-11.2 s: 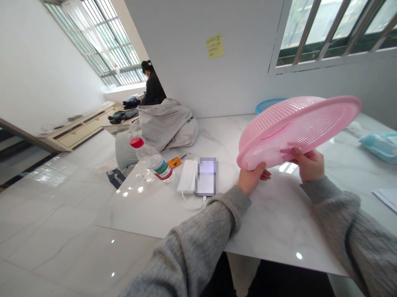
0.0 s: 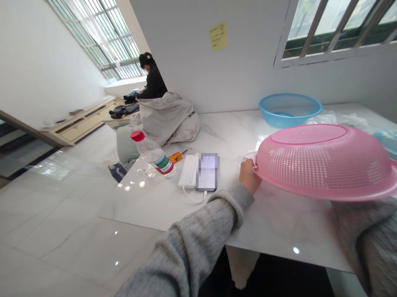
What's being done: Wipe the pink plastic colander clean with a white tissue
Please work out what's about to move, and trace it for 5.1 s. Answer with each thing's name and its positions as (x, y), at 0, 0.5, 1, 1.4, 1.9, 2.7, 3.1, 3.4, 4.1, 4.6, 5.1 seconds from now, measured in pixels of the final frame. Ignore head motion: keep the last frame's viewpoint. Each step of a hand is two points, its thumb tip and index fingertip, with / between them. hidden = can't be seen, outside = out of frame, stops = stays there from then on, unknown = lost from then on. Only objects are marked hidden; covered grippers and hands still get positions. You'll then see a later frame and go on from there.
pink plastic colander: hidden (335, 170) (309, 121) (287, 115) (271, 111) (305, 113) (296, 112) (300, 115) (306, 123) stops
white tissue: hidden (257, 162) (271, 155) (269, 154) (262, 152) (269, 149) (270, 149) (285, 150) (297, 151) (302, 150) (288, 154)

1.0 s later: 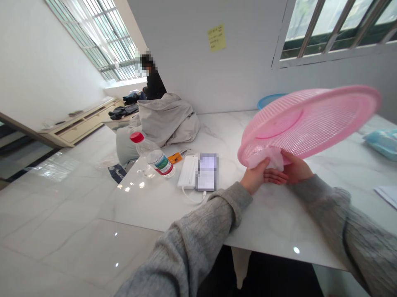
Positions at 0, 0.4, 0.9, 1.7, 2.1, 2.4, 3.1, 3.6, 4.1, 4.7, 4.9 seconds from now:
pink plastic colander: (304, 124) (282, 118) (267, 114) (300, 117) (291, 115) (296, 119) (301, 126) (305, 127) (303, 125) (308, 126) (309, 126)
white tissue: (268, 158) (266, 156) (259, 154) (266, 152) (266, 152) (282, 152) (293, 154) (298, 153) (285, 156) (288, 155) (290, 154)
left hand: (271, 155)/(281, 175) (271, 155)/(283, 172) (264, 148)/(276, 166) (264, 147)/(270, 175) (266, 151)/(275, 177) (262, 152)/(266, 154) (266, 161)/(264, 155) (266, 159)/(262, 151) (278, 162)/(274, 161) (274, 167)/(274, 162) (273, 167)/(274, 162)
right hand: (278, 148)/(268, 148) (276, 151)/(265, 151) (269, 158)/(265, 161) (268, 154)/(266, 166) (268, 156)/(264, 170) (285, 150)/(286, 144) (296, 145)/(309, 138) (303, 143)/(314, 137) (286, 147)/(285, 141) (291, 145)/(291, 138) (291, 144)/(294, 138)

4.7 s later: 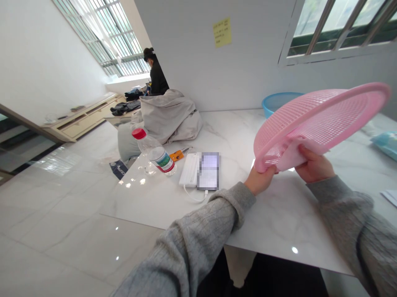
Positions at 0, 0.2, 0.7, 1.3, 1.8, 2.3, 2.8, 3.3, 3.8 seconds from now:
pink plastic colander: (316, 125) (318, 124) (308, 126) (282, 122) (298, 125) (303, 130) (288, 123) (300, 128) (294, 123)
white tissue: (294, 154) (296, 154) (292, 154) (287, 147) (297, 153) (311, 150) (289, 155) (303, 152) (294, 153)
left hand: (279, 166)/(279, 161) (278, 166)/(279, 161) (279, 161)/(269, 150) (271, 157)/(262, 148) (279, 164)/(274, 156) (278, 168)/(276, 160) (287, 163)/(283, 163) (276, 167)/(274, 162) (283, 162)/(272, 154)
right hand: (297, 144)/(298, 137) (298, 143)/(301, 136) (294, 146)/(298, 139) (289, 148)/(293, 144) (292, 151)/(300, 143) (307, 146)/(321, 140) (289, 149)/(293, 147) (301, 146)/(312, 140) (294, 147)/(301, 143)

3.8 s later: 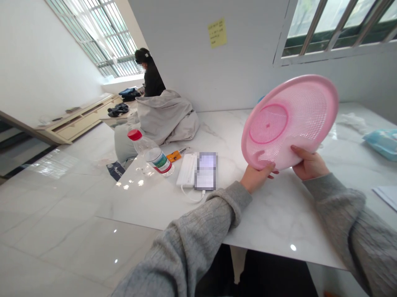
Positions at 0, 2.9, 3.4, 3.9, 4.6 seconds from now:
pink plastic colander: (290, 122) (305, 123) (288, 118) (298, 121) (290, 120)
white tissue: (290, 152) (303, 147) (297, 147) (291, 148) hidden
left hand: (279, 161)/(269, 153) (275, 159)/(271, 158) (277, 158)/(274, 159) (279, 161)/(272, 159) (281, 161)/(276, 164)
right hand: (290, 146)/(297, 142) (299, 144)/(309, 139) unknown

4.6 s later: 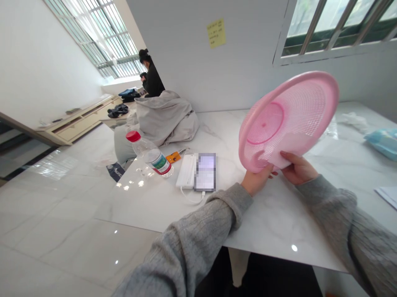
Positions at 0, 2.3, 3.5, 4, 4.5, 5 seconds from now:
pink plastic colander: (288, 120) (298, 117) (293, 122) (297, 128) (292, 124) (290, 125)
left hand: (279, 162)/(275, 165) (283, 162)/(275, 157) (279, 164)/(275, 163) (268, 165)/(262, 152) (277, 163)/(265, 144) (275, 165)/(263, 147)

